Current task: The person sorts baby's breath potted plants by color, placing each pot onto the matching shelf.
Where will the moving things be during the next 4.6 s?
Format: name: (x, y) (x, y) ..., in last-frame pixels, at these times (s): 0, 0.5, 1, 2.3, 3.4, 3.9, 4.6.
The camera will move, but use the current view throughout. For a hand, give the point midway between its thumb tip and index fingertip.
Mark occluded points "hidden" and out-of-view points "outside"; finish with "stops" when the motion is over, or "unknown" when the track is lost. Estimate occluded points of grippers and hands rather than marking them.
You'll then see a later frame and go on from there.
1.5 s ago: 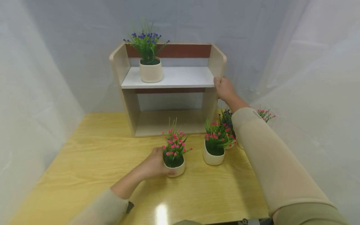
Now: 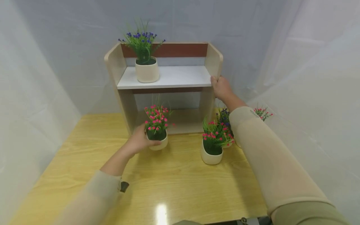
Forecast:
pink flower plant in white pot: (157, 131) (153, 128) (150, 126) (150, 119) stops
left hand: (154, 132) (150, 129) (144, 127) (144, 121) (138, 115) (120, 99) (116, 82)
right hand: (207, 80) (207, 80) (207, 80) (207, 80) (207, 81) (215, 86) (237, 123)

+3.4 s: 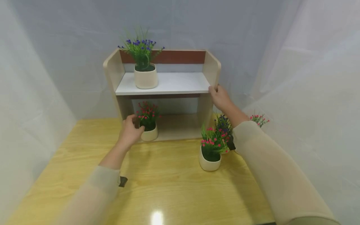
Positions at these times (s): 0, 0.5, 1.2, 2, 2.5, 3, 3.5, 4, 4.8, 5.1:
pink flower plant in white pot: (212, 151) (212, 151) (212, 151) (212, 151) (211, 150) (209, 150) (202, 150) (189, 147) (178, 136) (176, 132)
left hand: (136, 121) (118, 104) (114, 87) (115, 83) stops
right hand: (205, 87) (213, 92) (235, 129) (209, 155) (203, 153) (204, 154) (196, 153) (183, 150) (173, 140) (170, 136)

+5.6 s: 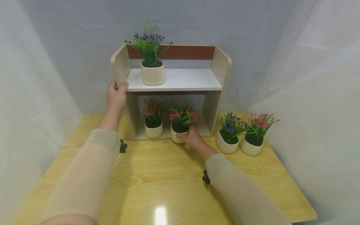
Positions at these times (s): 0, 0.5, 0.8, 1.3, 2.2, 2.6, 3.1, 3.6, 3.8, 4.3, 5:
right hand: (175, 128) (175, 125) (174, 125) (174, 124) (176, 125) (179, 124) (184, 123) (195, 132) (198, 137) (211, 145) (226, 142)

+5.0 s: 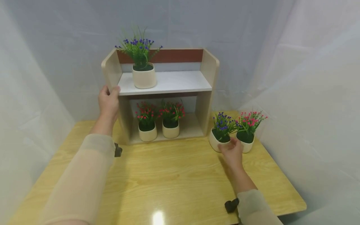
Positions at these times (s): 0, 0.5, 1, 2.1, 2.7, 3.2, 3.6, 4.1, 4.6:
purple flower plant in white pot: (222, 134) (222, 134) (222, 133) (222, 130) (227, 117) (229, 102) (220, 87) (200, 73) (195, 71)
right hand: (219, 141) (219, 140) (218, 140) (218, 136) (223, 124) (224, 110) (216, 96) (197, 83) (192, 80)

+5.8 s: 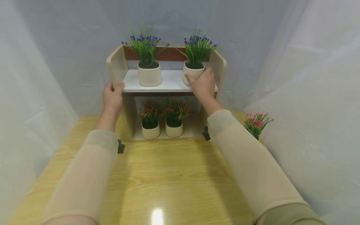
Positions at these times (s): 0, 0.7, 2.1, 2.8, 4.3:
right hand: (190, 72) (192, 72) (243, 116) (251, 132) (243, 141)

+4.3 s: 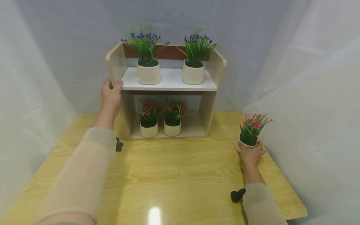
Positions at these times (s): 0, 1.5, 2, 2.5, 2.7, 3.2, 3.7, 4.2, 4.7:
pink flower plant in white pot: (249, 136) (213, 131) (202, 130) (199, 127) (199, 126) (198, 124) (198, 122) (197, 120) (197, 118)
right hand: (242, 141) (208, 137) (197, 135) (195, 131) (195, 130) (195, 129) (194, 129) stops

